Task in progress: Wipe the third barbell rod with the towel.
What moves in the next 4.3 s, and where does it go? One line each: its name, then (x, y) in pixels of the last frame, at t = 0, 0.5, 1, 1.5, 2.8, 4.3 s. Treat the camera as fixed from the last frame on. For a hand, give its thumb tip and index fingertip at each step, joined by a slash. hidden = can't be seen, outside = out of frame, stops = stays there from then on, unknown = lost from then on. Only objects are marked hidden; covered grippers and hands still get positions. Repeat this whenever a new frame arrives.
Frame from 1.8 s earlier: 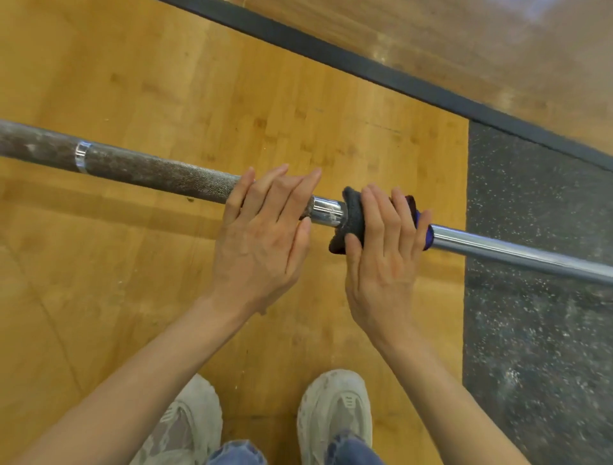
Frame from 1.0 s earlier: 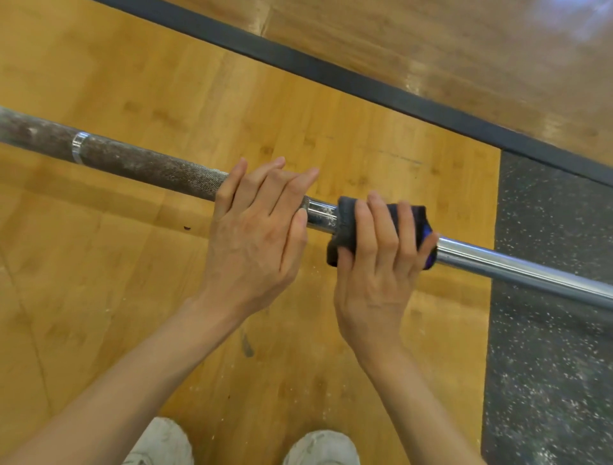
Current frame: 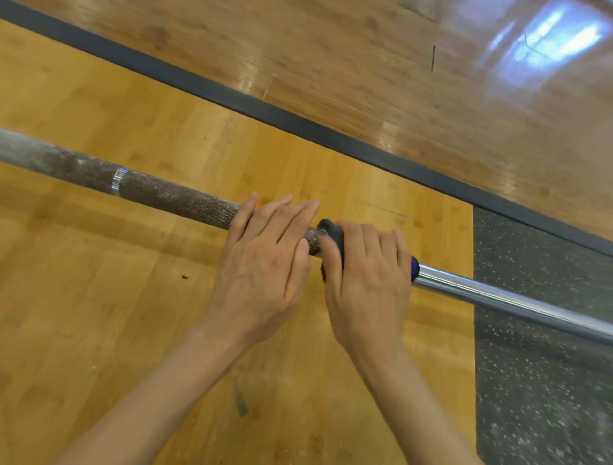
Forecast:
dark grey and blue towel: (364, 255) (360, 274) (383, 285) (317, 275) (301, 342) (316, 329)
steel barbell with black plates: (313, 242) (308, 250) (284, 258) (279, 262) (226, 309) (201, 304)
left hand: (298, 234)/(308, 203) (290, 246)/(301, 203) (246, 238)/(262, 206) (239, 248)/(258, 216) (159, 289)/(180, 243) (182, 287)/(200, 250)
right hand: (329, 232)/(335, 235) (343, 230)/(340, 252) (357, 289)/(371, 253) (281, 285)/(296, 236) (307, 317)/(298, 318) (294, 331)/(298, 284)

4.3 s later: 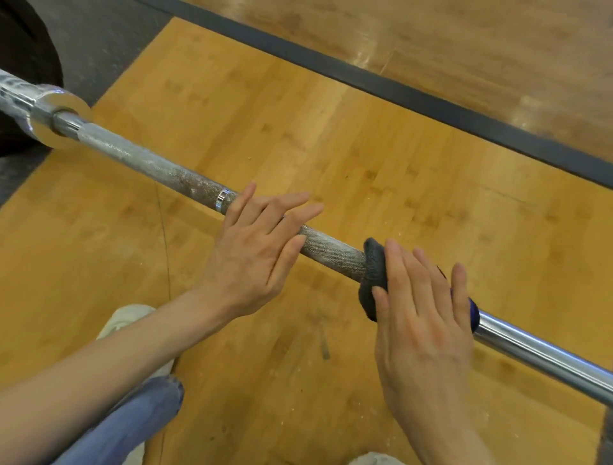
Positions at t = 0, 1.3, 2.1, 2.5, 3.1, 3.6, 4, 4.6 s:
dark grey and blue towel: (412, 288) (401, 212) (412, 193) (402, 194) (392, 209) (351, 206) (363, 209) (327, 218)
steel barbell with black plates: (311, 244) (350, 192) (351, 177) (350, 178) (341, 189) (308, 182) (299, 185) (283, 195)
left hand: (299, 226)/(314, 201) (331, 167)/(352, 150) (329, 147)/(343, 134) (329, 149)/(345, 136) (309, 158)/(331, 142) (274, 146)/(294, 129) (271, 152)/(291, 139) (259, 174)/(283, 161)
right hand: (390, 283)/(399, 243) (393, 211)/(413, 182) (376, 171)/(383, 167) (375, 157)/(364, 178) (392, 156)/(374, 205) (365, 180)/(364, 189) (365, 194)/(378, 185) (319, 222)/(339, 188)

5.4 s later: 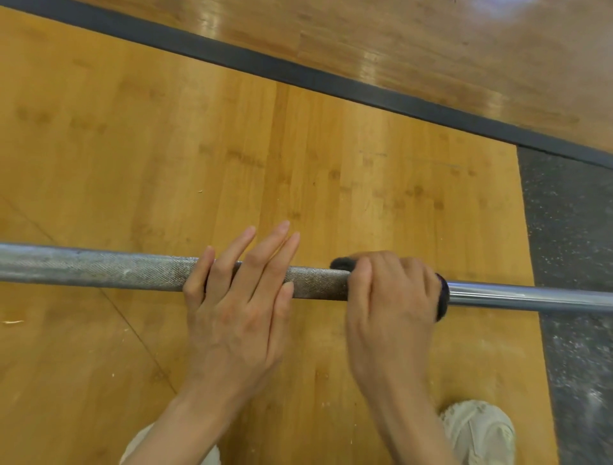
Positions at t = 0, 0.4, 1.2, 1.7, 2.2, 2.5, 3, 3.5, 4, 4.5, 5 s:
dark grey and blue towel: (393, 286) (372, 271) (365, 220) (351, 201) (334, 215) (343, 221) (359, 238) (366, 223) (337, 229) (275, 225) (308, 227)
steel barbell with black plates: (311, 283) (307, 270) (296, 214) (290, 198) (292, 204) (298, 211) (290, 217) (269, 216) (233, 215) (184, 213) (186, 218)
left hand: (279, 269)/(284, 227) (281, 253)/(285, 212) (260, 184)/(266, 162) (263, 172)/(269, 157) (262, 178)/(268, 158) (265, 186)/(268, 161) (263, 200)/(266, 165) (241, 209)/(242, 158) (197, 206)/(205, 159) (159, 190)/(160, 139) (159, 192)/(170, 161)
right hand: (371, 257)/(344, 270) (346, 276)/(348, 235) (326, 239)/(335, 198) (314, 212)/(313, 181) (325, 192)/(315, 193) (334, 204)/(331, 198) (328, 169)/(335, 207) (340, 183)/(321, 204) (291, 241)/(302, 193) (213, 244)/(221, 186) (265, 250)/(286, 198)

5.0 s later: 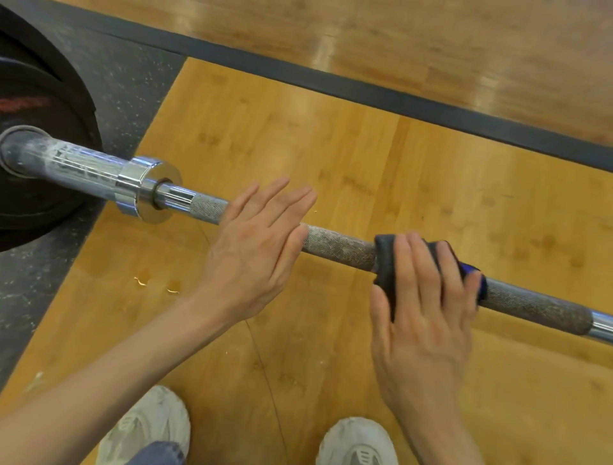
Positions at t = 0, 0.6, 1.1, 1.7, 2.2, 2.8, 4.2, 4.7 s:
dark grey and blue towel: (426, 270) (368, 257) (381, 278) (360, 298) (379, 352) (380, 338) (379, 213) (395, 192)
steel barbell with black plates: (316, 242) (313, 244) (315, 255) (298, 287) (297, 330) (295, 317) (326, 201) (331, 181)
left hand: (301, 218)/(309, 191) (303, 220)/(311, 201) (300, 231)/(309, 208) (285, 267)/(300, 232) (268, 311)/(285, 266) (276, 297)/(292, 256) (315, 168)/(312, 188) (322, 143)/(317, 172)
right hand: (379, 283)/(406, 238) (341, 248)/(345, 224) (374, 262)/(379, 239) (331, 274)/(329, 272) (345, 321)/(335, 317) (358, 332)/(354, 300) (351, 238)/(372, 190) (350, 183)/(358, 154)

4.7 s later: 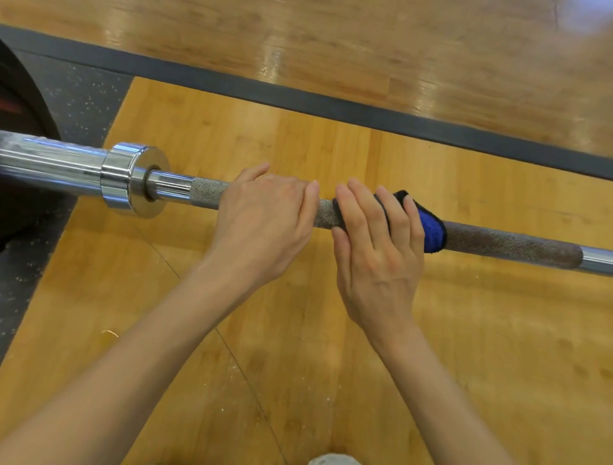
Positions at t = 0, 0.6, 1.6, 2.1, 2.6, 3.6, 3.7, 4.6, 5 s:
dark grey and blue towel: (395, 222) (390, 244) (406, 302) (388, 314) (333, 307) (331, 309) (311, 305) (325, 271) (316, 240)
steel barbell with black plates: (324, 214) (322, 230) (320, 291) (275, 303) (252, 301) (248, 299) (247, 299) (261, 261) (240, 228)
left hand: (312, 177)/(304, 201) (305, 198)/(306, 203) (300, 265)/(304, 237) (218, 280)/(227, 233) (223, 278)/(237, 236) (222, 276)/(240, 244) (223, 276)/(242, 244) (233, 229)/(245, 230) (237, 198)/(241, 221)
right hand: (347, 217)/(349, 183) (349, 182)/(355, 218) (367, 281)/(364, 290) (327, 311)/(332, 269) (285, 319)/(286, 270) (279, 308)/(283, 268) (275, 301)/(274, 266) (285, 286)/(302, 236) (275, 266)/(295, 215)

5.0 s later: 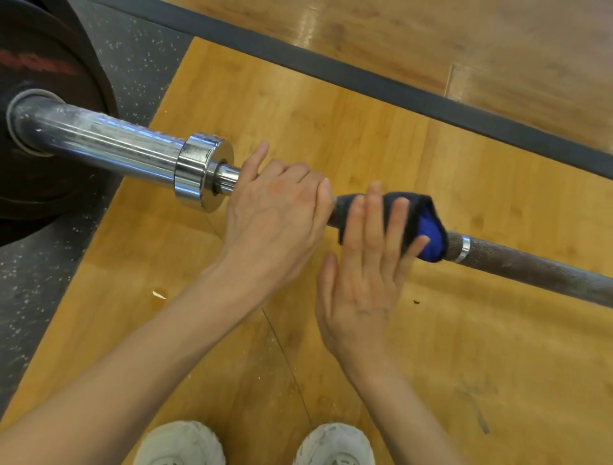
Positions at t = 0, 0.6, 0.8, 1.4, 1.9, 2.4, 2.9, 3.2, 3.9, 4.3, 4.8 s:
dark grey and blue towel: (391, 225) (420, 196) (413, 182) (402, 200) (401, 230) (381, 264) (369, 301) (384, 315) (378, 310) (347, 301) (270, 282)
steel barbell with black plates: (311, 204) (330, 168) (333, 164) (329, 180) (318, 212) (307, 252) (296, 281) (294, 293) (251, 287) (234, 281) (197, 271)
left hand: (316, 173)/(306, 197) (315, 140)/(318, 126) (317, 134)/(323, 125) (312, 151)/(319, 138) (299, 185)/(309, 157) (288, 231)/(302, 197) (279, 265)/(294, 224) (278, 277)/(289, 234) (170, 267)/(163, 205) (170, 267)/(178, 208) (164, 244)/(196, 208)
right hand: (341, 246)/(375, 197) (384, 222)/(407, 172) (371, 190)/(379, 142) (366, 130)/(367, 177) (361, 166)/(350, 211) (340, 220)/(333, 257) (318, 224)/(332, 268) (332, 246)/(335, 290) (327, 311)/(331, 263) (296, 296)/(294, 252) (235, 289)/(231, 241)

